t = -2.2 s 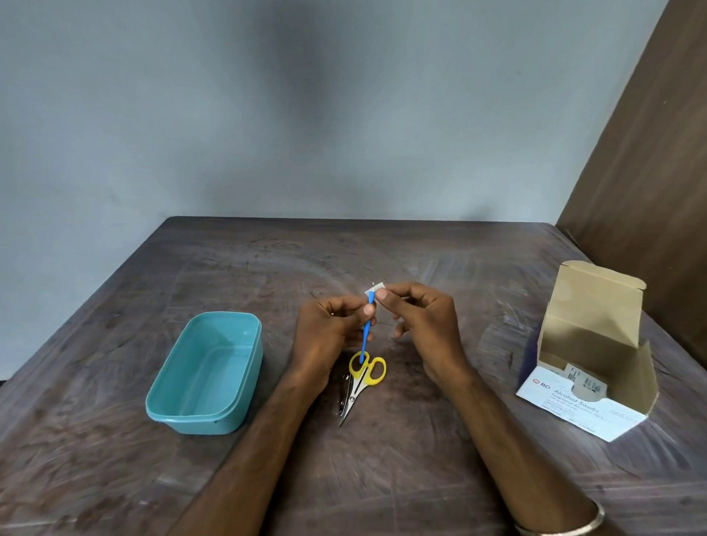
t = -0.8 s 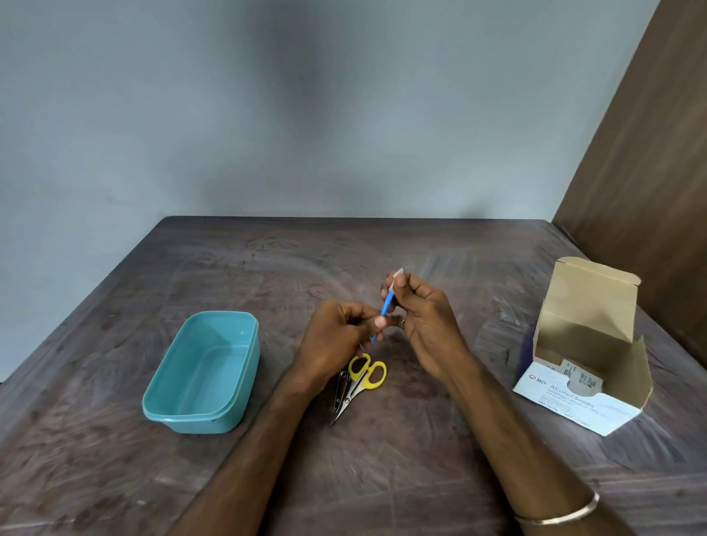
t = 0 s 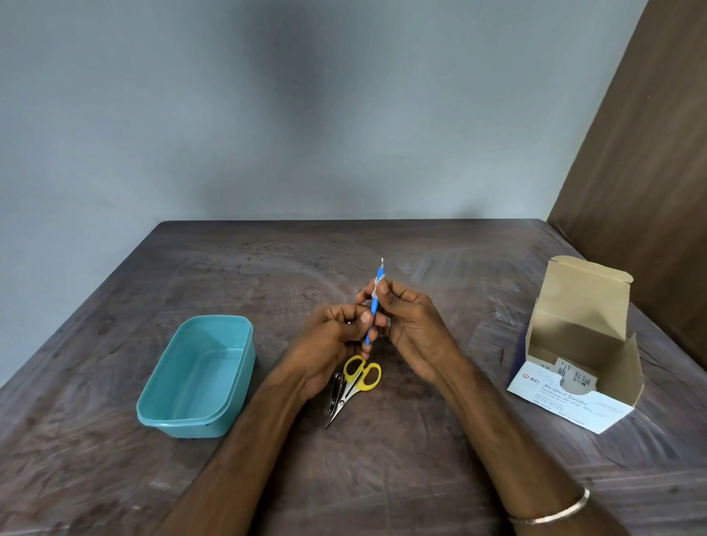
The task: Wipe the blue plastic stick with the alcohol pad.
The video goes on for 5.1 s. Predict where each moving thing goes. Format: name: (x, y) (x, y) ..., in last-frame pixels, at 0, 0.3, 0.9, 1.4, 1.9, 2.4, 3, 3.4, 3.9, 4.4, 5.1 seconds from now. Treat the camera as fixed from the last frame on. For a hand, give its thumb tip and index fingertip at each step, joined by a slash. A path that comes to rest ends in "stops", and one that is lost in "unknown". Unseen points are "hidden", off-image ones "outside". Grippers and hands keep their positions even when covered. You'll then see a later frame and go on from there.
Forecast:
blue plastic stick: (374, 304) (371, 303) (363, 299) (368, 302) (351, 312) (338, 300) (337, 295) (333, 292) (335, 287) (335, 288) (351, 295)
white alcohol pad: (377, 286) (371, 288) (360, 291) (366, 297) (346, 312) (346, 314) (351, 313) (352, 313) (356, 308) (356, 309) (355, 299)
left hand: (371, 322)/(384, 327) (372, 320)/(379, 325) (364, 315)/(367, 319) (354, 295)/(345, 290) (341, 291)/(342, 285) (327, 273)/(322, 274) (314, 275)/(315, 268) (312, 276)/(315, 269) (312, 273)/(315, 265) (323, 278)/(320, 268) (349, 292)/(344, 287)
right hand: (378, 283)/(363, 298) (372, 282)/(355, 298) (364, 293)/(354, 297) (364, 296)/(357, 310) (348, 307)/(344, 324) (346, 313)/(345, 327) (349, 314)/(349, 322) (351, 312)/(350, 322) (357, 306)/(355, 320) (356, 307)/(355, 321) (351, 300)/(351, 311)

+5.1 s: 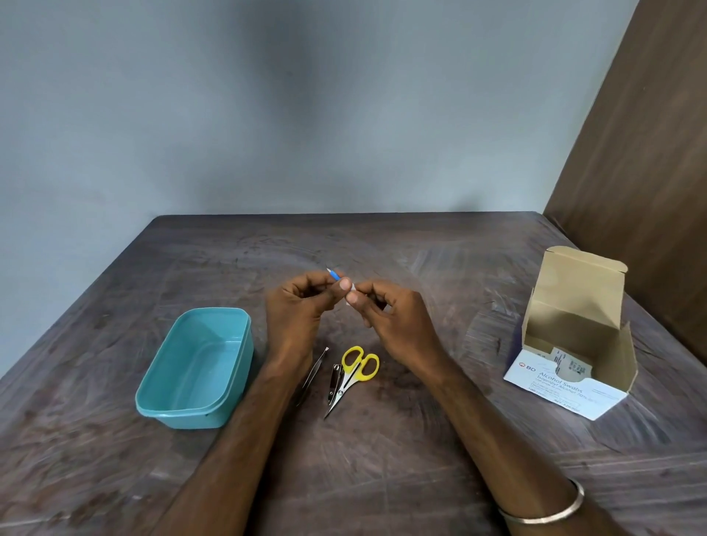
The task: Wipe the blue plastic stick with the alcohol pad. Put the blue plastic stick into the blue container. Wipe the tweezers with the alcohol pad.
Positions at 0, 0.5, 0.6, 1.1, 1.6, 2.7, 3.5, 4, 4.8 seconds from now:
blue plastic stick: (349, 286) (344, 290) (345, 290) (345, 290) (345, 290) (219, 372) (220, 368) (222, 371) (224, 375)
white alcohol pad: (352, 291) (348, 294) (348, 292) (350, 288) (352, 293) (361, 298) (358, 300) (371, 297) (365, 300)
left hand: (347, 283)/(341, 278) (328, 271)/(326, 267) (330, 273)/(330, 269) (343, 281)/(344, 280) (330, 272)/(329, 272) (233, 329)/(230, 337) (226, 338)/(216, 347) (303, 302)/(274, 315) (322, 331)/(313, 338)
right hand: (349, 291)/(349, 302) (349, 294)/(347, 305) (347, 294)/(345, 302) (350, 289)/(348, 298) (353, 293)/(350, 295) (360, 291)/(361, 284) (364, 295)/(362, 285) (370, 300)/(366, 285) (362, 304)/(359, 291)

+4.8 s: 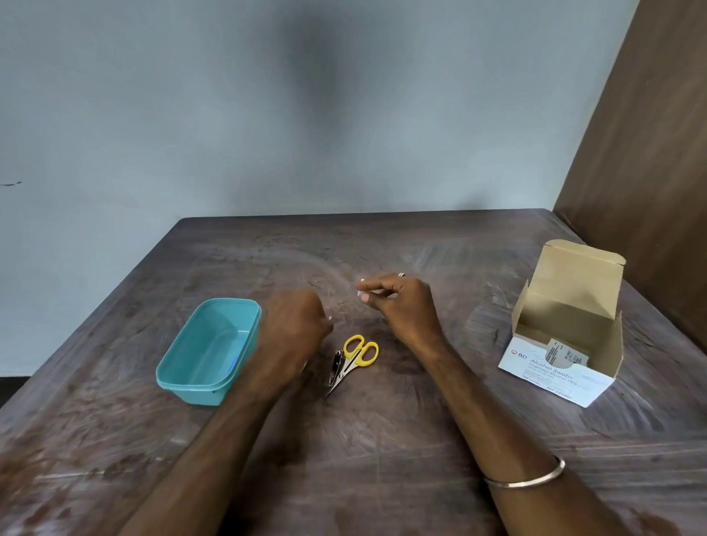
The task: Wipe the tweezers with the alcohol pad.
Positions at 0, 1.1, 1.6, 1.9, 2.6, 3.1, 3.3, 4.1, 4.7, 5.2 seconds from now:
white alcohol pad: (366, 292) (361, 289) (367, 286) (370, 284) (390, 269) (396, 264) (404, 257) (367, 280) (367, 287) (374, 282)
metal tweezers: hidden (352, 280) (367, 274) (377, 266) (371, 270) (375, 275) (376, 274) (377, 277) (368, 284) (375, 279)
left hand: (325, 320)/(317, 327) (352, 283)/(357, 281) (340, 272)/(341, 269) (363, 289)/(366, 279) (353, 290)/(356, 286) (356, 291)/(358, 284) (355, 291)/(357, 284) (355, 289)/(359, 279) (357, 287)/(361, 281) (359, 288)/(364, 283)
right hand: (363, 296)/(360, 283) (361, 287)/(358, 286) (362, 284)/(369, 275) (372, 275)/(375, 274) (391, 272)/(402, 249) (400, 262)/(402, 253) (409, 257)/(412, 250) (378, 282)/(372, 258) (370, 286)/(366, 281) (369, 285)/(373, 268)

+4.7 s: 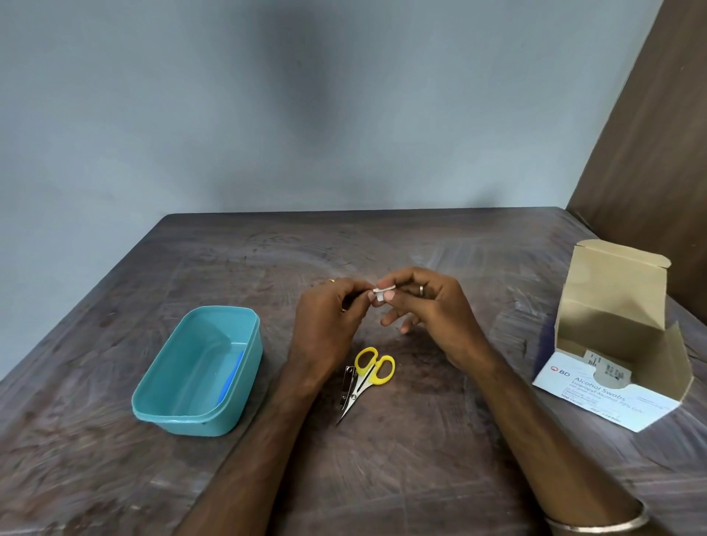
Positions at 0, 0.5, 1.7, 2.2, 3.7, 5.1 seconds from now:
white alcohol pad: (382, 293) (390, 287) (387, 285) (396, 278) (390, 281) (403, 273)
metal tweezers: (384, 290) (392, 283) (397, 273) (399, 270) (398, 273) (388, 281)
right hand: (386, 291)/(381, 286) (385, 290)/(389, 270) (383, 282)/(389, 289) (390, 276)/(394, 279) (383, 283)/(388, 294) (398, 288)/(402, 260)

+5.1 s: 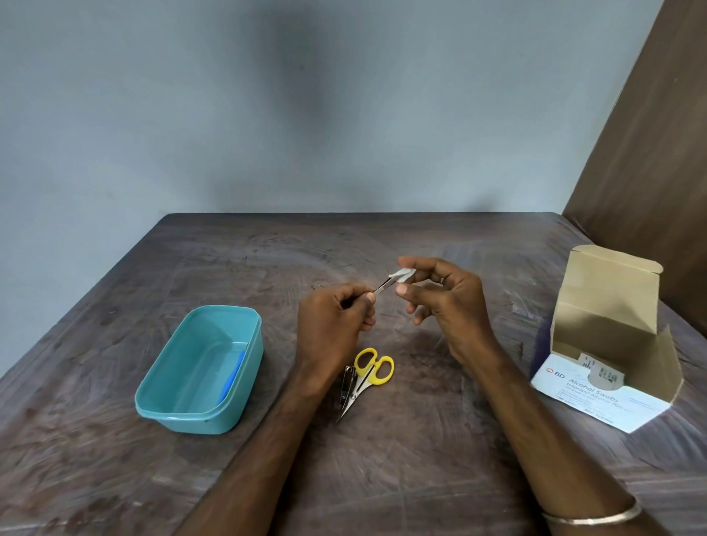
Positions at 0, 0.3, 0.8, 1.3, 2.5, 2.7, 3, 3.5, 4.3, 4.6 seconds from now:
white alcohol pad: (403, 275) (407, 275) (402, 277) (397, 291) (407, 276) (401, 278) (399, 282) (393, 281) stops
metal tweezers: (388, 283) (401, 283) (398, 288) (401, 290) (406, 273) (404, 272) (406, 275) (401, 271) stops
left hand: (365, 293)/(376, 290) (372, 299)/(382, 297) (373, 298)/(381, 300) (372, 298)/(380, 298) (381, 296)/(386, 296) (379, 296)/(383, 295) (377, 295)/(382, 296) (377, 292)/(384, 290) (378, 296)/(382, 290) (379, 297)/(381, 292)
right hand: (398, 289)/(402, 262) (406, 291)/(403, 254) (403, 292)/(414, 278) (399, 302)/(395, 283) (401, 288)/(415, 286) (397, 290)/(399, 269) (390, 294)/(390, 273) (393, 287)/(387, 288) stops

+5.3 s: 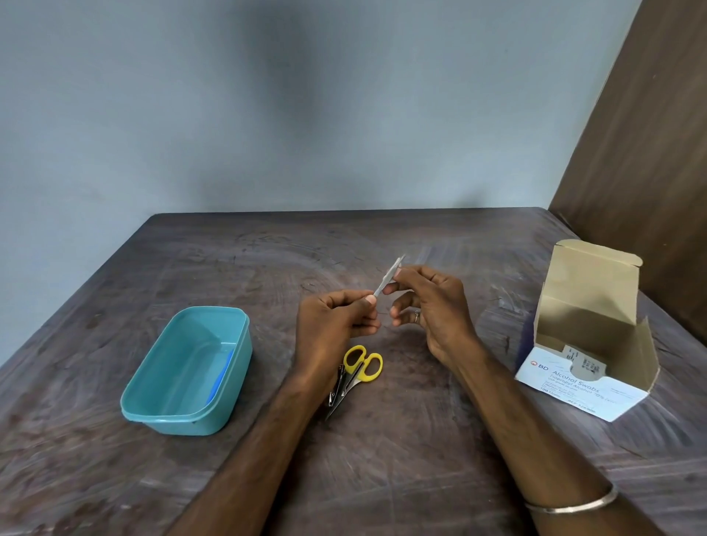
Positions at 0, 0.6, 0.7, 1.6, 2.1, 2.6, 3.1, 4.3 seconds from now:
white alcohol pad: (392, 273) (404, 268) (406, 267) (404, 267) (412, 258) (390, 274) (375, 281) (357, 303)
metal tweezers: (388, 277) (396, 279) (396, 280) (392, 279) (376, 267) (375, 266) (378, 267) (351, 286)
left hand: (370, 299)/(373, 298) (376, 304)/(380, 303) (375, 304)/(380, 304) (370, 302)/(373, 301) (363, 296)/(369, 296) (363, 299)/(372, 295) (369, 299)/(374, 297) (339, 275)/(337, 269)
right hand: (395, 272)/(389, 279) (408, 267)/(402, 271) (409, 268)/(403, 269) (407, 265)/(402, 270) (412, 257)/(415, 267) (389, 276)/(387, 276) (374, 282)/(363, 286) (354, 311)/(352, 301)

